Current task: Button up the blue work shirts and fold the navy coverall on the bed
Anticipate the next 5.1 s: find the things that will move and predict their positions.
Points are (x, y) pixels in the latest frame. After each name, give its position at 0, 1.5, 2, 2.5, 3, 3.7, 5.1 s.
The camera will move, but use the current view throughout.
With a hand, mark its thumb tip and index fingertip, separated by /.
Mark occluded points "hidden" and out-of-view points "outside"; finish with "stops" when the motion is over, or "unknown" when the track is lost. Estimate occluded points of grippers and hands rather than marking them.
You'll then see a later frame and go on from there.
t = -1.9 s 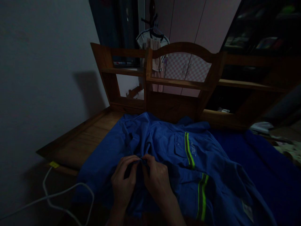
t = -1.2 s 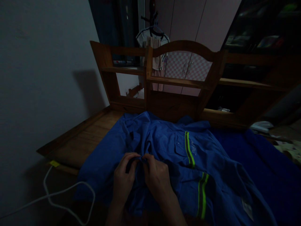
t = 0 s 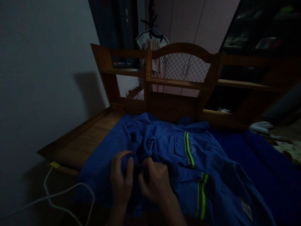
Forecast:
left hand: (131, 160)/(131, 153) (136, 162)/(134, 156) (137, 164)/(137, 161) (136, 163)/(134, 158) (135, 164)/(136, 160) (136, 160)/(134, 158) (136, 162)/(138, 159)
right hand: (144, 172)/(142, 166) (143, 165)/(140, 157) (145, 164)/(140, 158) (144, 166)/(140, 159) (142, 167)/(138, 160) (143, 168)/(140, 159) (144, 167)/(141, 161)

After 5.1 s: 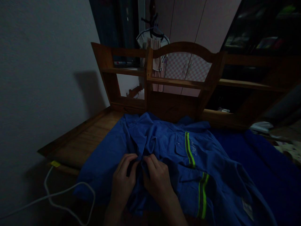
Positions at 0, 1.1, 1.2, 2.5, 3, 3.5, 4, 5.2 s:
left hand: (137, 162)/(139, 158) (140, 159)/(138, 152) (139, 159)/(138, 152) (134, 156)/(133, 151) (134, 158)/(134, 155) (136, 159)/(136, 156) (135, 157)/(134, 155) (134, 158)/(131, 151)
right hand: (145, 167)/(142, 161) (146, 167)/(142, 151) (146, 168)/(142, 151) (145, 167)/(142, 153) (145, 166)/(142, 154) (145, 164)/(141, 155) (144, 163)/(141, 157) (144, 164)/(142, 158)

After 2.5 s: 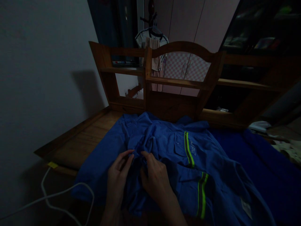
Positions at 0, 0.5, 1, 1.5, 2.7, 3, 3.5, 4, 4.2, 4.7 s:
left hand: (133, 156)/(132, 151) (133, 158)/(133, 155) (135, 159)/(135, 156) (133, 157)/(133, 155) (132, 159)/(129, 151) (132, 158)/(133, 153) (134, 157)/(133, 152) (134, 157)/(131, 150) (135, 158)/(132, 147) (140, 160)/(139, 156)
right hand: (144, 168)/(141, 153) (144, 166)/(141, 154) (144, 164)/(140, 155) (143, 163)/(140, 157) (143, 164)/(141, 158) (143, 164)/(140, 158) (143, 165)/(139, 154) (143, 166)/(139, 154) (143, 166)/(139, 153) (145, 159)/(143, 153)

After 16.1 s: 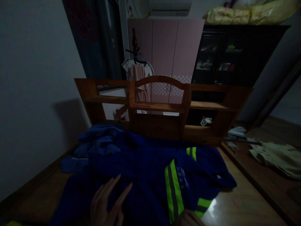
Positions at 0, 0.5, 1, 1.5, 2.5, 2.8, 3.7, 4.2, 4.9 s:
dark blue work shirt with wide reflective stripes: (146, 179) (151, 185) (155, 185) (166, 186) (162, 183) (161, 186) (158, 182) (158, 183) (157, 180)
left hand: (119, 203)/(131, 184) (134, 201)/(138, 194) (132, 191)/(137, 184) (139, 162)/(134, 161) unknown

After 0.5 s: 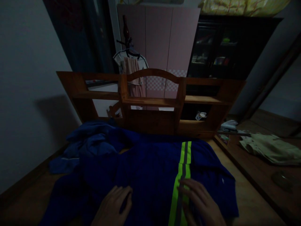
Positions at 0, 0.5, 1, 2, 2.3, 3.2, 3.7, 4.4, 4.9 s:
dark blue work shirt with wide reflective stripes: (146, 181) (150, 180) (161, 181) (157, 178) (157, 181) (153, 177) (153, 179) (152, 176) (152, 176)
left hand: (129, 198)/(133, 191) (127, 189)/(132, 181) (133, 159)/(128, 158) unknown
right hand: (184, 207)/(175, 192) (207, 184)/(202, 179) (212, 173)/(212, 168) (212, 174)/(212, 170) (210, 176)/(211, 168) (220, 173)/(218, 170) (203, 170)/(199, 158) (199, 171)/(195, 166) (199, 172)/(198, 171)

